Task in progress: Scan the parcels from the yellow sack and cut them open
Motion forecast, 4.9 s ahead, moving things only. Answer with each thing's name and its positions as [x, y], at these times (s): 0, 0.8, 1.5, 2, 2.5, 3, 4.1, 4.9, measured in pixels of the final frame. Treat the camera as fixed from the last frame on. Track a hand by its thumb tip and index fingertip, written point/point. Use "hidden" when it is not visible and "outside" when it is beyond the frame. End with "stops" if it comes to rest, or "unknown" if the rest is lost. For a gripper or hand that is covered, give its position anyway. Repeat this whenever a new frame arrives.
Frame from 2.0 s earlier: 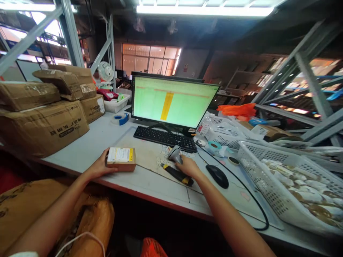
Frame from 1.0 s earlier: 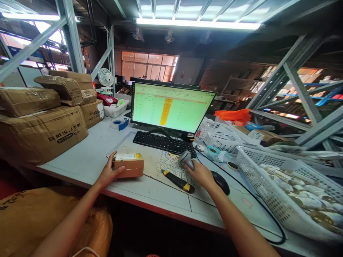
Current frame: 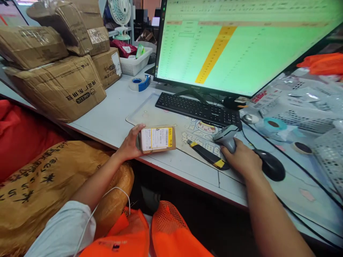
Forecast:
small cardboard box: [158, 139] [155, 143] [177, 139] stops
gray barcode scanner: [227, 138] [238, 137] stops
black computer mouse: [271, 166] [271, 158] [275, 158] [273, 159] [274, 158] [274, 161] stops
left hand: [151, 152]/[143, 124] [146, 128]/[150, 126] [168, 104]/[165, 97] [168, 104]/[166, 100] [167, 104]/[164, 97] [171, 107]/[168, 98] [172, 110]/[172, 103] [172, 110]/[172, 102]
right hand: [222, 145]/[233, 139] [273, 146]/[278, 138] [269, 156]/[263, 149] [268, 155]/[263, 150] [269, 155]/[268, 149] [287, 145]/[286, 140] [195, 104]/[193, 103] [192, 105]/[189, 103]

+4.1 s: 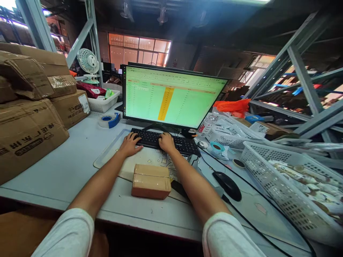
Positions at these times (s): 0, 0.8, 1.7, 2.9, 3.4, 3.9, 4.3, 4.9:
right hand: [160, 138]/[159, 137] [158, 140]/[155, 137] [161, 139]/[158, 136] [209, 156]/[203, 150] [224, 175]/[223, 167] [221, 182]/[219, 173] stops

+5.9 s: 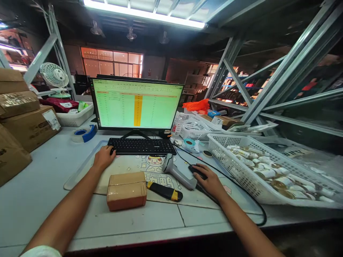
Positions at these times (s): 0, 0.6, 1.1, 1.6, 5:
left hand: [115, 150]/[114, 148] [115, 150]/[115, 151] [114, 149]/[115, 151] [111, 143]/[113, 143] outside
right hand: [194, 172]/[191, 166] [194, 173]/[191, 167] [194, 173]/[192, 166] [194, 167]/[193, 159] outside

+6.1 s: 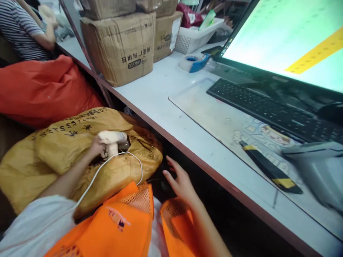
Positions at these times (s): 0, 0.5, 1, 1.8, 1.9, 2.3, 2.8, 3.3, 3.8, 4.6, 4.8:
gray barcode scanner: [316, 168] [316, 168] [306, 158] [316, 140] [307, 133] [274, 127] [338, 174] [336, 178] stops
black and yellow utility knife: [270, 168] [270, 168] [270, 168] [270, 168] [270, 168] [270, 168] [270, 168] [270, 168] [270, 168] outside outside
beige mailer bag: [113, 141] [153, 140] [216, 138] [205, 143] [208, 142] [201, 143] [200, 147] [195, 142] [193, 131] [252, 106] [233, 108]
right hand: [165, 169]/[165, 156] outside [304, 172]/[328, 171] outside/[332, 157] [329, 151]/[305, 146] [293, 142]/[287, 141] [341, 177]/outside [313, 136]/[310, 131] [272, 138]/[276, 133] outside [339, 81]/[337, 53]

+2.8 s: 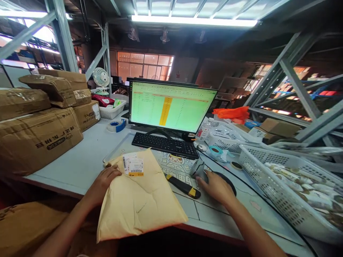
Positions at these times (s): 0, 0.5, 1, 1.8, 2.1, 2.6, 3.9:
black and yellow utility knife: [183, 186] [183, 186] [183, 186] [166, 144] [161, 145] [161, 152] [194, 199]
beige mailer bag: [139, 198] [135, 195] [129, 185] [140, 165] [136, 166] [133, 168] [128, 171]
left hand: [115, 182]/[120, 175] [112, 181]/[118, 175] [107, 176]/[111, 172] [146, 148]/[134, 148] [125, 149]/[119, 149] [135, 152]/[129, 148] [120, 150]/[114, 155]
right hand: [198, 173]/[204, 169] [183, 154]/[181, 151] [170, 164]/[171, 160] [163, 145]/[159, 132] [157, 148]/[152, 135] [157, 153]/[151, 139] unknown

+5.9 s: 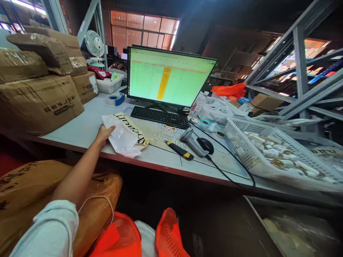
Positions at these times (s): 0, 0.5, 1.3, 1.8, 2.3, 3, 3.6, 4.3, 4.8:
gray barcode scanner: [192, 141] [192, 141] [178, 118] [173, 123] [156, 113] [155, 116] [186, 134] [186, 141] [186, 141]
white and yellow plastic pouch: [125, 134] [138, 132] [143, 152] [145, 156] [142, 158] [142, 156] [135, 156] [137, 152] [146, 152]
left hand: [116, 127]/[113, 126] [146, 153]/[153, 151] [148, 157]/[146, 144] [132, 140]/[132, 132] [120, 133]/[118, 136] [122, 132]/[120, 134] [115, 132]/[113, 134] [130, 122]/[130, 124] [156, 147]/[157, 136]

